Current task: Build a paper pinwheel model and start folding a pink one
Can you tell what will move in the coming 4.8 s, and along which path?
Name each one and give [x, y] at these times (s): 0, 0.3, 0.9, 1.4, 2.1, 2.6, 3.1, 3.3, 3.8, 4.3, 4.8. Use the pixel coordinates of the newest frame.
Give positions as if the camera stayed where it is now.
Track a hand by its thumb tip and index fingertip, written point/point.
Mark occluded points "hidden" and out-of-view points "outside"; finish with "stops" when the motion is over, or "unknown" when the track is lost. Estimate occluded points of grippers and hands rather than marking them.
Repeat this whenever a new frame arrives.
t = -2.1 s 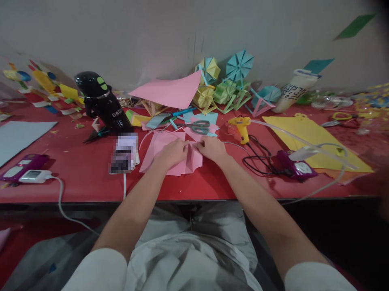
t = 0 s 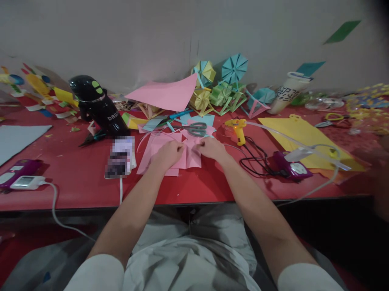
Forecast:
pink paper square: [179, 159] [178, 159] [179, 157] [179, 158] [180, 156] [180, 155] [180, 154] [179, 152] [177, 146] [183, 147] [185, 151]
narrow pink paper strip: [194, 155] [194, 155] [193, 150] [193, 151] [195, 150] [197, 152] [199, 148] [201, 136] [199, 137] [195, 127] [195, 127]
left hand: [183, 147]/[183, 153] [183, 147]/[184, 152] [181, 146]/[181, 151] [181, 146]/[182, 152] [182, 151]/[182, 152] [180, 158]/[180, 153] [183, 161]/[183, 146] [186, 162]/[183, 146] [178, 137]/[176, 140] [186, 138]/[188, 136] [177, 131]/[178, 136]
right hand: [198, 147]/[201, 151] [198, 147]/[201, 150] [196, 144]/[204, 150] [194, 145]/[204, 152] [193, 156]/[204, 162] [197, 162]/[206, 165] [201, 159]/[209, 160] [204, 143]/[210, 145] [202, 130]/[203, 130] [189, 135]/[186, 134] [190, 139]/[190, 136]

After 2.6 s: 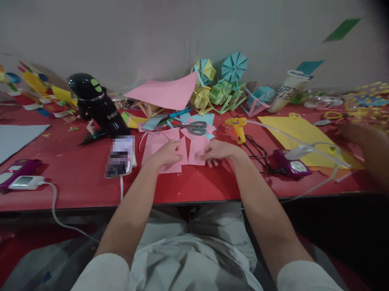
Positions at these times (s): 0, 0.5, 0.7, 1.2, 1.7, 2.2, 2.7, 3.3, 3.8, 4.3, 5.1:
pink paper square: [181, 154] [180, 153] [180, 151] [177, 145] [184, 146] [185, 149] [190, 148] [189, 136] [195, 158] [193, 153] [191, 153]
narrow pink paper strip: [198, 150] [199, 147] [201, 135] [199, 136] [197, 125] stops
left hand: [181, 157]/[181, 152] [184, 160]/[183, 144] [186, 161]/[184, 145] [178, 136]/[177, 139] [187, 137]/[189, 135] [178, 130]/[178, 135] [186, 142]/[186, 137] [180, 138]/[179, 135] [192, 144]/[190, 147] [193, 149]/[190, 138] [193, 139]/[185, 133]
right hand: [198, 161]/[207, 164] [201, 158]/[210, 159] [205, 141]/[210, 144] [202, 129]/[204, 129] [190, 133]/[186, 133] [190, 138]/[190, 135] [196, 136]/[197, 137] [198, 135]/[199, 131] [205, 143]/[200, 142] [194, 135]/[198, 139] [195, 132]/[196, 137]

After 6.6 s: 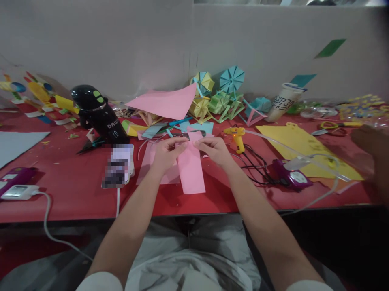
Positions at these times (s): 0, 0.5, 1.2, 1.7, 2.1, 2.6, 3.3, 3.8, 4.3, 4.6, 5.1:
pink paper square: [191, 168] [191, 173] [188, 177] [188, 178] [190, 174] [191, 174] [191, 163] [193, 161] [193, 154] [194, 152] [196, 146]
left hand: [188, 145]/[189, 141] [191, 147]/[191, 144] [192, 151]/[188, 150] [193, 151]/[190, 152] [192, 149]/[187, 151] [190, 149]/[188, 151] [186, 142]/[182, 141] [185, 140]/[183, 143] [188, 143]/[185, 147] [190, 145]/[188, 149] [196, 152]/[192, 152]
right hand: [195, 144]/[194, 150] [192, 147]/[192, 151] [193, 146]/[191, 147] [192, 147]/[191, 149] [190, 147]/[190, 148] [189, 150]/[189, 151] [194, 142]/[195, 144] [196, 140]/[197, 143] [201, 135]/[200, 138] [202, 134]/[202, 136] [207, 130]/[206, 132]

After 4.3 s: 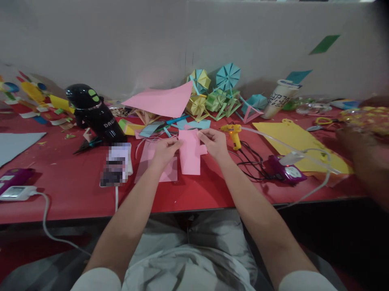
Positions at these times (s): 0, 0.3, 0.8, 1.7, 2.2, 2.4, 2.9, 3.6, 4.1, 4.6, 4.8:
pink paper square: [190, 152] [191, 149] [193, 143] [190, 148] [192, 147] [194, 147] [195, 143] [196, 140] [196, 141] [192, 143] [191, 145]
left hand: [185, 141]/[183, 145] [187, 143]/[185, 147] [193, 149]/[190, 149] [185, 141]/[184, 147] [187, 145]/[185, 148] [189, 146]/[186, 147] [189, 149]/[186, 153] [187, 148]/[184, 154] [187, 147]/[184, 153] [184, 147]/[183, 151] [182, 144]/[183, 149]
right hand: [197, 133]/[197, 136] [199, 131]/[199, 133] [204, 127]/[203, 130] [199, 130]/[200, 132] [202, 129]/[201, 131] [203, 128]/[203, 130] [207, 126]/[206, 128] [208, 125]/[207, 127] [208, 125]/[207, 128] [190, 143]/[192, 143] [188, 146]/[190, 145]

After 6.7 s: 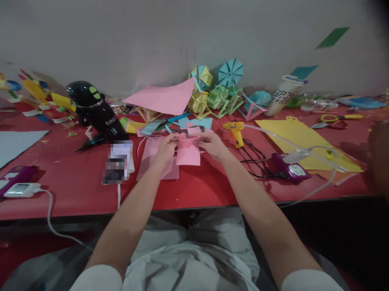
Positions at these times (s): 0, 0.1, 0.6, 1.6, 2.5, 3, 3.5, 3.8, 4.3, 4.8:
left hand: [180, 142]/[183, 140] [180, 139]/[183, 140] [181, 143]/[180, 138] [187, 143]/[188, 144] [183, 142]/[187, 140] [182, 145]/[187, 141] [185, 146]/[187, 143] [184, 148]/[188, 144] stops
right hand: [192, 143]/[188, 138] [194, 144]/[189, 138] [199, 131]/[200, 137] [187, 145]/[192, 146] [188, 146]/[192, 144] [188, 146]/[191, 145] [187, 148]/[191, 145] [189, 141]/[191, 144] stops

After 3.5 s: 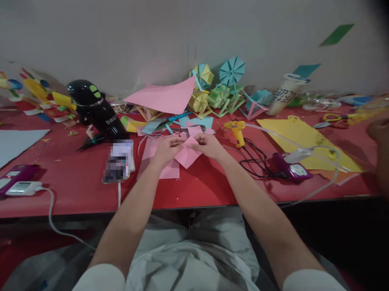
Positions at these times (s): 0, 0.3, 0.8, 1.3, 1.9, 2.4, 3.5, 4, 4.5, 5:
pink paper square: [188, 153] [190, 154] [191, 154] [191, 154] [190, 153] [189, 158] [185, 155] [187, 148] [188, 143] [183, 145]
left hand: [186, 145]/[188, 142] [185, 148]/[189, 143] [187, 148]/[189, 144] [187, 149]/[189, 144] [186, 147]/[187, 143] [188, 148]/[188, 148] [180, 140]/[180, 143] [186, 141]/[183, 144] [184, 144]/[185, 142] [180, 140]/[180, 140]
right hand: [187, 147]/[191, 145] [189, 140]/[191, 143] [191, 138]/[192, 142] [191, 138]/[194, 143] [191, 138]/[193, 143] [188, 142]/[191, 146] [188, 142]/[191, 147] [192, 138]/[195, 142] [190, 146]/[192, 136] [191, 144]/[186, 142]

